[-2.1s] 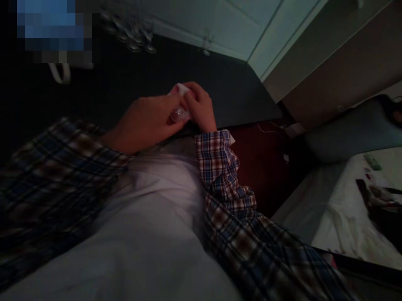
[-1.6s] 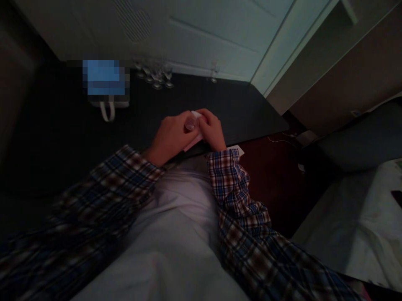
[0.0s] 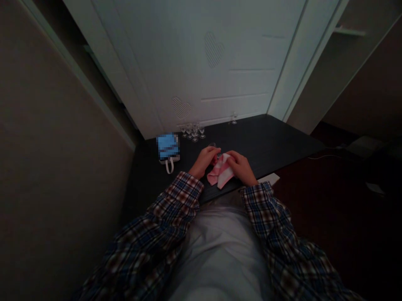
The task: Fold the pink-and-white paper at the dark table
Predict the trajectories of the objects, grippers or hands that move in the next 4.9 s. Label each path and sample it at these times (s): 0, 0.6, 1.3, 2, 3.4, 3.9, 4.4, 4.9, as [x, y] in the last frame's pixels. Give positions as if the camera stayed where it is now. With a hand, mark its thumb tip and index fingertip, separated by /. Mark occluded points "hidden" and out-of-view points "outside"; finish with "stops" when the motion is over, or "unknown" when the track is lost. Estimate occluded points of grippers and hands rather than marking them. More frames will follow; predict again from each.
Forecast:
small clear stemmed glass: [215, 152] [214, 152] [218, 149] [220, 153] [224, 155] [224, 153] [224, 156] [218, 150]
left hand: [221, 149]/[220, 154] [220, 151]/[220, 153] [223, 147]/[221, 156] [226, 151]/[223, 163] [228, 157]/[222, 168] [225, 155]/[221, 161] [224, 151]/[220, 162] [215, 147]/[213, 157]
right hand: [229, 159]/[223, 158] [230, 159]/[223, 158] [230, 159]/[224, 157] [229, 159]/[223, 157] [229, 158]/[225, 155] [229, 159]/[225, 155] [230, 159]/[226, 157] [232, 158]/[231, 151]

